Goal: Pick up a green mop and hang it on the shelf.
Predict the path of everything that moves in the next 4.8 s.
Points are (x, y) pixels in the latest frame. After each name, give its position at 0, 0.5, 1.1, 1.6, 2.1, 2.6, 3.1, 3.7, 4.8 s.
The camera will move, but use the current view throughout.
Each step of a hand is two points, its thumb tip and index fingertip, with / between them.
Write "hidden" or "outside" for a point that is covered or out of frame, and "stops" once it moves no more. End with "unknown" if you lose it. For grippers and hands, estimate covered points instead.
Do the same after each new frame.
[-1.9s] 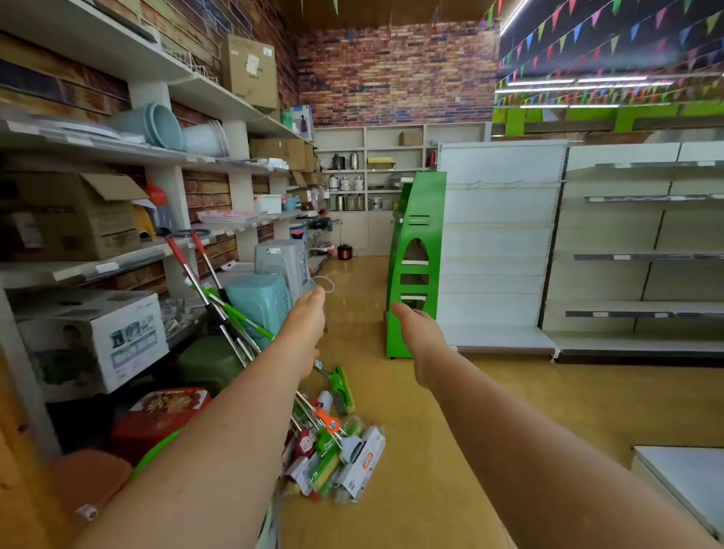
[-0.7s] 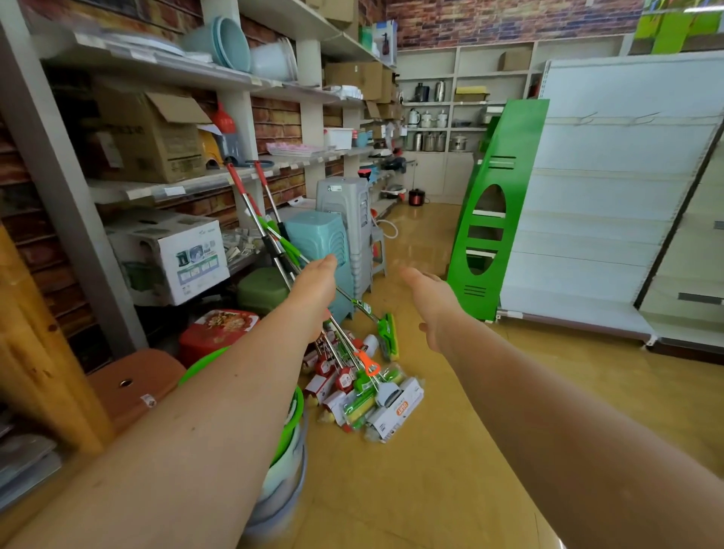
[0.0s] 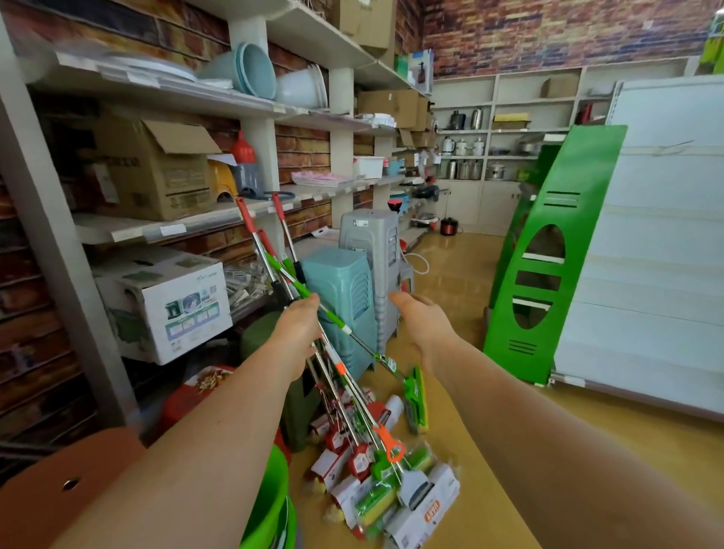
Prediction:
green sponge mop: (351, 333) (351, 333) (351, 333) (351, 333) (351, 333) (351, 333) (260, 276) (257, 280) (372, 289)
left hand: (316, 297)/(315, 298) (374, 269)/(365, 271) (360, 251)/(352, 258) (343, 246)/(338, 251) (327, 240)/(323, 245) (283, 233)/(283, 235) (264, 226)/(264, 226) (260, 224)/(260, 223) (340, 207)/(340, 207)
right hand: (390, 293)/(402, 295) (423, 258)/(420, 264) (393, 250)/(391, 257) (371, 246)/(372, 249) (348, 239)/(347, 238) (297, 243)/(299, 243) (269, 255)/(269, 255) (263, 262)/(265, 257) (350, 230)/(349, 227)

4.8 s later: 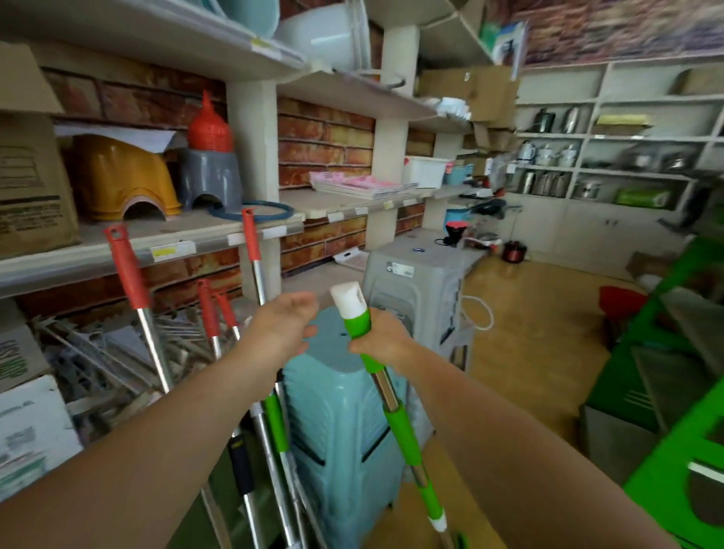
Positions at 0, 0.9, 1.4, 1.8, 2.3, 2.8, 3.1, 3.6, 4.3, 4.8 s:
green sponge mop: (398, 421) outside outside hidden hidden hidden hidden hidden hidden hidden
left hand: (317, 296)/(319, 291) outside outside unknown
right hand: (348, 347)/(348, 336) outside outside unknown

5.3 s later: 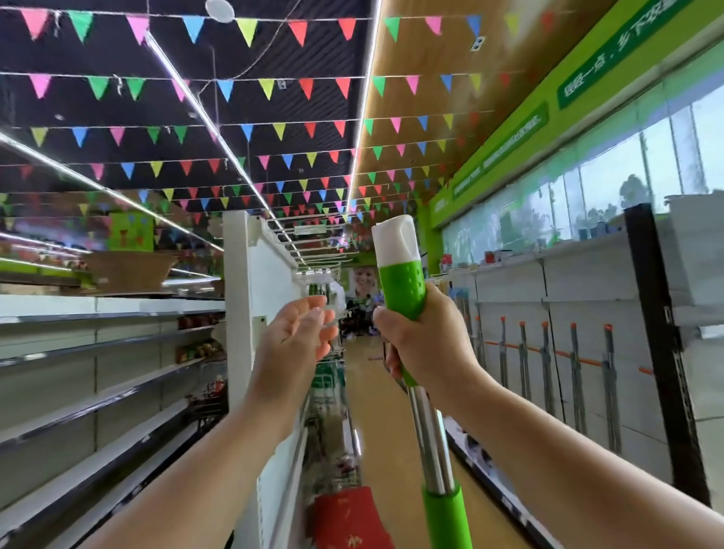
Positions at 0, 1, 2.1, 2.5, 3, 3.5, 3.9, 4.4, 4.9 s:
green sponge mop: (423, 405) (401, 322) (380, 304) (368, 298) (355, 288) (347, 283) (339, 285) (326, 288) (330, 289)
left hand: (315, 304)/(331, 296) (367, 272)/(377, 268) (369, 266)/(372, 262) (364, 265)/(372, 261) (363, 257)/(370, 256) (355, 261)/(362, 258) (352, 260)/(358, 258) (357, 252)/(364, 251) (354, 258)/(360, 257)
right hand: (373, 312)/(385, 309) (393, 280)/(401, 278) (379, 267)/(385, 268) (368, 258)/(374, 260) (356, 247)/(359, 248) (346, 241)/(352, 243) (337, 242)/(345, 245) (325, 246)/(323, 247) (332, 257)/(328, 256)

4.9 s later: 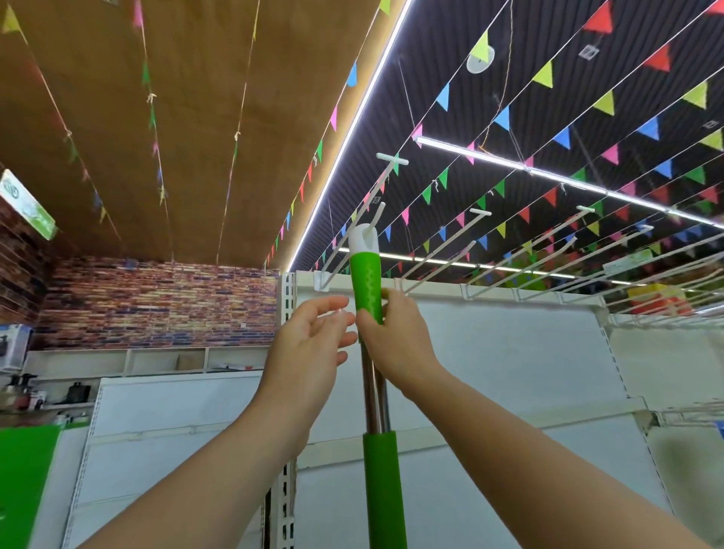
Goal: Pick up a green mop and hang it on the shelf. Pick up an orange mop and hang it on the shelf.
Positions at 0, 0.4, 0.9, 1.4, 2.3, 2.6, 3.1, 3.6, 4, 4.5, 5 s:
green sponge mop: (376, 394) (358, 396) (341, 405) (333, 406) outside outside hidden hidden hidden hidden hidden
left hand: (346, 302)/(359, 294) (338, 317)/(350, 307) (326, 337)/(340, 329) (315, 350)/(325, 340) outside outside unknown
right hand: (360, 309)/(361, 307) (342, 323)/(352, 328) (328, 339)/(339, 343) (323, 343)/(333, 347) outside outside unknown

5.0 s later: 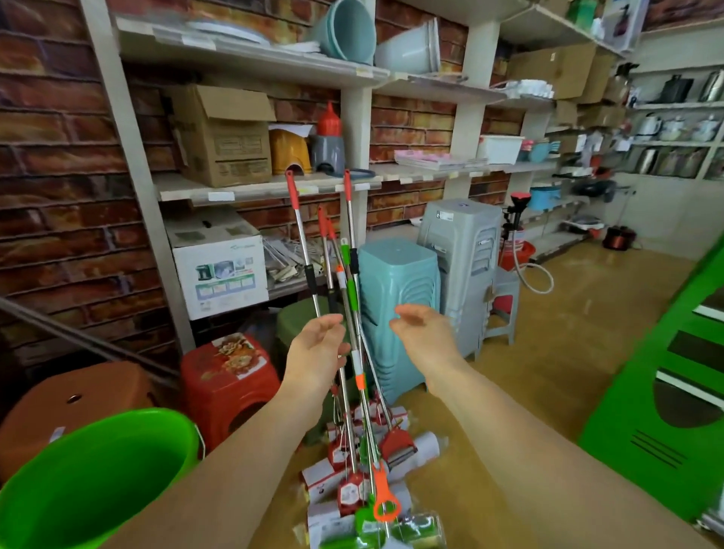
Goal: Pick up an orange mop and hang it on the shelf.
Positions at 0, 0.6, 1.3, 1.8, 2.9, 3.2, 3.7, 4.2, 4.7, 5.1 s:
orange and white mop: (361, 381) (361, 381) (361, 381) (361, 381) (355, 347) (354, 340) (365, 324) (383, 313) (414, 310) (481, 248)
left hand: (338, 323)/(344, 314) (329, 257)/(332, 254) (342, 251)/(343, 249) (339, 258)/(341, 256) (338, 278)/(339, 277) (339, 280)/(340, 278) (363, 254)/(357, 253) (390, 249)/(386, 246) (423, 229)/(423, 230) (511, 145)/(492, 147)
right hand: (395, 317)/(393, 302) (363, 263)/(367, 259) (365, 262)/(368, 260) (348, 272)/(353, 271) (345, 308)/(349, 304) (343, 301)/(347, 300) (353, 292)/(358, 291) (371, 278)/(372, 278) (383, 256)/(388, 267) (420, 236)/(429, 219)

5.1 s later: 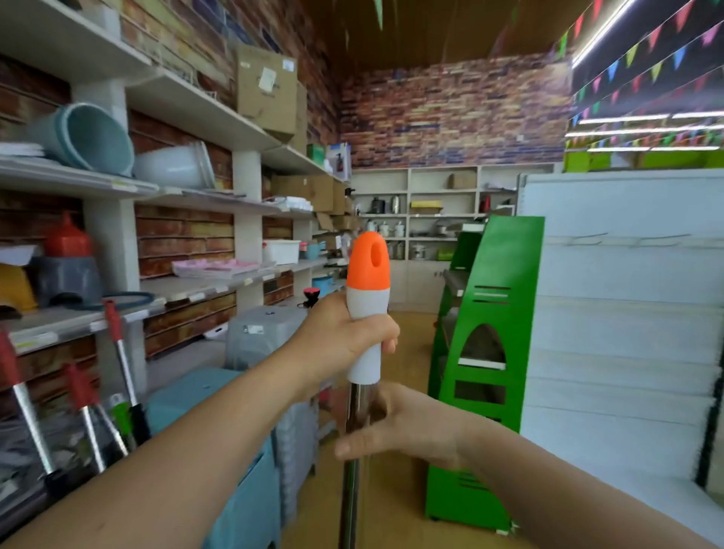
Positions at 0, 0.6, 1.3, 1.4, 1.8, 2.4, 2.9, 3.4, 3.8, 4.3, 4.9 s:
orange and white mop: (356, 405) (520, 391) outside outside outside hidden hidden hidden hidden hidden hidden
left hand: (402, 329)/(392, 338) outside outside unknown
right hand: (326, 450)/(319, 413) (684, 334)/(696, 356) outside unknown

